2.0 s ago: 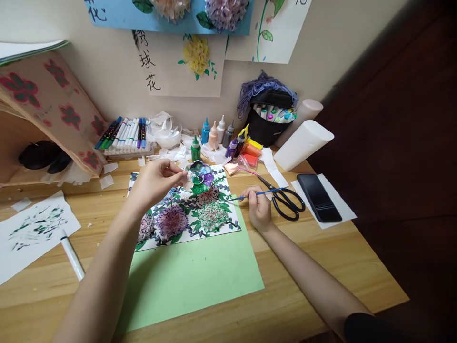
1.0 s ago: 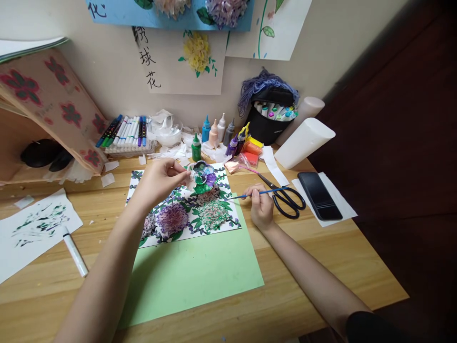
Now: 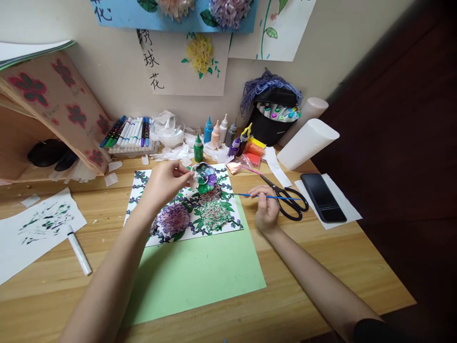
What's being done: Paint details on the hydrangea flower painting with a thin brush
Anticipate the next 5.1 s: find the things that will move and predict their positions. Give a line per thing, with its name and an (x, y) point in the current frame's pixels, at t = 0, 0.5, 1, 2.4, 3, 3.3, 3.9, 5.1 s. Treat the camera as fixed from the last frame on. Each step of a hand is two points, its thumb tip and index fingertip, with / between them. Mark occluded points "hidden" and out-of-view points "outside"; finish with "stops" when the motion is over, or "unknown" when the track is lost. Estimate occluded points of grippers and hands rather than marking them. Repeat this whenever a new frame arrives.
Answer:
thin blue paintbrush: (262, 196) (254, 198) (256, 198) (266, 193) (263, 194) (263, 195) (267, 205) (267, 197)
small flower-shaped paint palette: (203, 178) (199, 174) (200, 175) (209, 182) stops
left hand: (196, 174)/(190, 178) (191, 170)/(185, 174) (192, 171)/(186, 174) (200, 176)/(195, 180) (199, 176)/(195, 180) (199, 177)/(195, 180) (205, 179)/(201, 184) (202, 179)/(200, 182)
right hand: (262, 194)/(251, 197) (248, 196)/(240, 201) (248, 196)/(241, 201) (262, 192)/(254, 195) (256, 192)/(249, 198) (256, 193)/(249, 199) (259, 202)/(251, 200) (261, 194)/(254, 199)

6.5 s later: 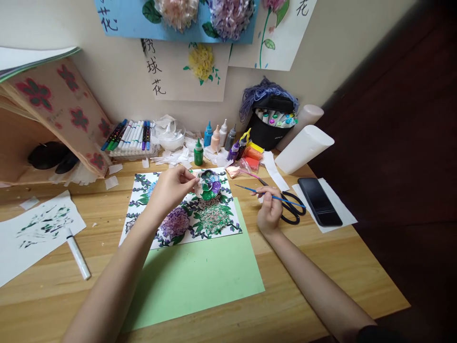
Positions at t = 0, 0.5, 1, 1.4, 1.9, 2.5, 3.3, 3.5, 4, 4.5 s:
thin blue paintbrush: (270, 195) (252, 192) (251, 181) (245, 181) (245, 182) (246, 181) (256, 180) (251, 179) stops
small flower-shaped paint palette: (208, 185) (208, 187) (182, 169) (183, 170) (184, 170) (187, 172) (201, 179) stops
left hand: (201, 180)/(196, 184) (201, 180)/(196, 185) (173, 165)/(167, 169) (174, 165)/(167, 169) (174, 166)/(167, 169) (179, 167)/(173, 171) (194, 174)/(188, 179) stops
right hand: (268, 194)/(258, 194) (248, 189)/(239, 192) (244, 180)/(239, 182) (241, 181)/(235, 183) (240, 181)/(234, 183) (241, 181)/(235, 182) (253, 180)/(245, 181) (246, 179)/(240, 181) stops

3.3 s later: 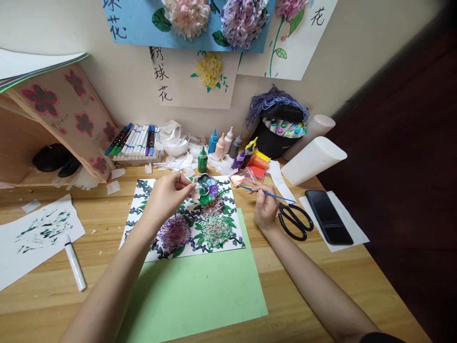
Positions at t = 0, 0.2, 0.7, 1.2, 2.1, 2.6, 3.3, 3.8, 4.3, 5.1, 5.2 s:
thin blue paintbrush: (263, 192) (257, 191) (256, 191) (256, 191) (263, 198) (256, 193) (254, 196) (251, 196) stops
right hand: (259, 192)/(251, 193) (252, 190)/(245, 193) (251, 190)/(245, 193) (252, 190)/(245, 193) (258, 197)/(250, 199) (250, 192)/(244, 196) (248, 195)/(241, 198) (246, 194)/(240, 198) (247, 195)/(241, 198) (244, 196)/(238, 201) (244, 196)/(238, 201)

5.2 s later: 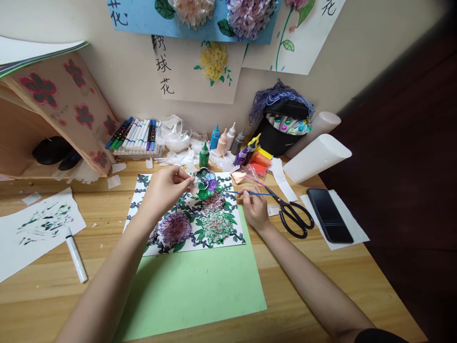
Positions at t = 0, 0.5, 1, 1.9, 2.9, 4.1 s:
thin blue paintbrush: (251, 193) (252, 195) (250, 194) (258, 199) (253, 196) (270, 192)
small flower-shaped paint palette: (204, 183) (203, 184) (204, 184) (202, 184) (200, 183) (164, 179)
left hand: (196, 178)/(189, 183) (195, 178)/(189, 183) (196, 179)/(190, 183) (195, 179)/(188, 183) (192, 177)/(186, 182) (156, 172)/(150, 176)
right hand: (245, 192)/(239, 197) (242, 193)/(235, 196) (243, 193)/(235, 195) (249, 197)/(242, 201) (244, 194)/(237, 200) (254, 186)/(245, 186)

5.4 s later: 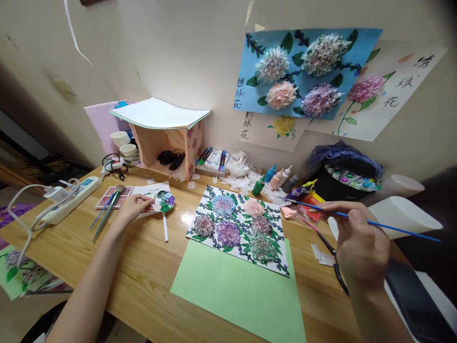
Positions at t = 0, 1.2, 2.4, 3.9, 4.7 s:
thin blue paintbrush: hidden (178, 190) (188, 186) (223, 208) (223, 206)
small flower-shaped paint palette: (163, 202) (187, 193) stops
left hand: (160, 200)/(152, 201) (140, 191)/(141, 196) (140, 208)/(145, 204) (148, 195)/(148, 194) (149, 196)/(149, 195)

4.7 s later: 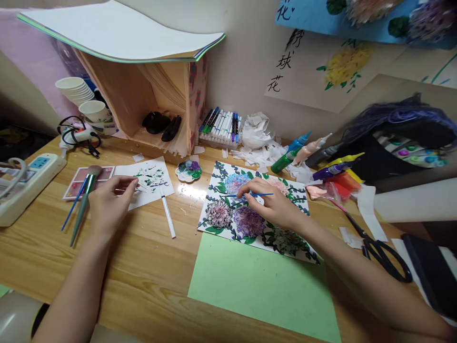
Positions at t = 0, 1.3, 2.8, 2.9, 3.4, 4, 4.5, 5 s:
thin blue paintbrush: (249, 194) (250, 190) (294, 145) (333, 155) (415, 209) (365, 193) (343, 191) (343, 191)
left hand: (137, 182)/(136, 179) (136, 182)/(135, 179) (133, 182)/(132, 199) (148, 189)/(142, 208) (278, 275)/(265, 284) (292, 268)/(280, 275) (290, 267)/(278, 273) (288, 266)/(276, 272)
right hand: (247, 195)/(240, 200) (249, 190)/(242, 196) (289, 147)/(279, 144) (325, 156)/(315, 153) (415, 201)/(384, 206) (361, 190)/(342, 191) (340, 190)/(323, 190) (343, 188)/(328, 190)

